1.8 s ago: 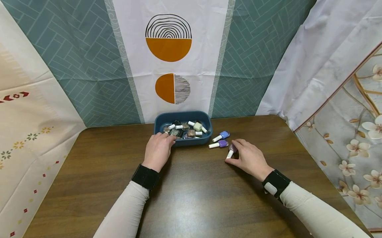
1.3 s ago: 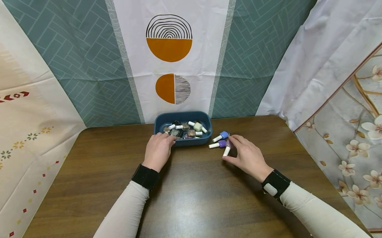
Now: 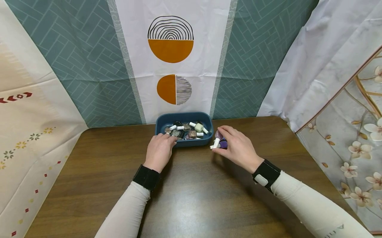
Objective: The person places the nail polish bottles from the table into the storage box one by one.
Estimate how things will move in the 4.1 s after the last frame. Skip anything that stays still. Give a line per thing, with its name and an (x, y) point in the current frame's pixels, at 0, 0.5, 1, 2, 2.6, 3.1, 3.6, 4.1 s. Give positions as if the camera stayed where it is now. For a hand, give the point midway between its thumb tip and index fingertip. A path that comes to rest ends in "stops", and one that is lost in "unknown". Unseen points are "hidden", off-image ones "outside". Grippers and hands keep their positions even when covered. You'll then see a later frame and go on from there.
mauve nail polish bottle with white cap: (217, 139) (212, 134) (207, 131) (203, 126) (199, 126) stops
right hand: (214, 141) (208, 136) (204, 133) (199, 128) (195, 127) stops

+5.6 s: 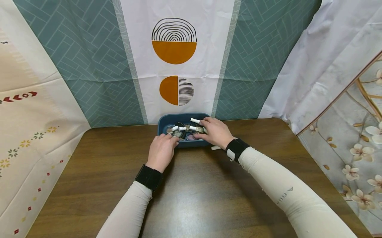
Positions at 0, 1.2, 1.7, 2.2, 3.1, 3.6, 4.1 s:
right hand: (196, 130) (206, 133) (212, 136) (216, 139) (221, 146) (223, 148) (223, 148)

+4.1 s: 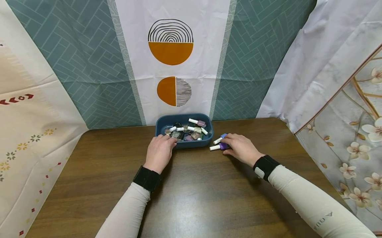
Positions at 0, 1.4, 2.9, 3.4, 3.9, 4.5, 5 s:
bright purple nail polish bottle with white cap: (220, 147) (220, 148) (222, 149) (220, 150) (215, 149) (211, 148) (207, 145)
right hand: (221, 149) (221, 149) (224, 152) (222, 153) (217, 152) (214, 150) (210, 147)

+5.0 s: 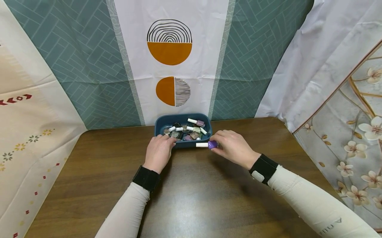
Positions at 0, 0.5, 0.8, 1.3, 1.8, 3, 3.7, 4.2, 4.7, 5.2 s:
bright purple nail polish bottle with white cap: (207, 145) (204, 141) (201, 138) (195, 132) (188, 133) (179, 134) (178, 136) stops
right hand: (210, 147) (206, 143) (202, 140) (196, 135) (189, 135) (180, 136) stops

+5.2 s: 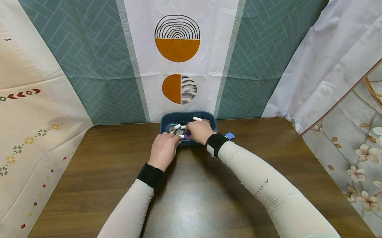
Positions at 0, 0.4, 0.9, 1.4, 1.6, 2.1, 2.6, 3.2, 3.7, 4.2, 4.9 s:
right hand: (185, 137) (185, 137) (184, 136) (186, 133) (189, 131) (195, 129) (202, 131) unknown

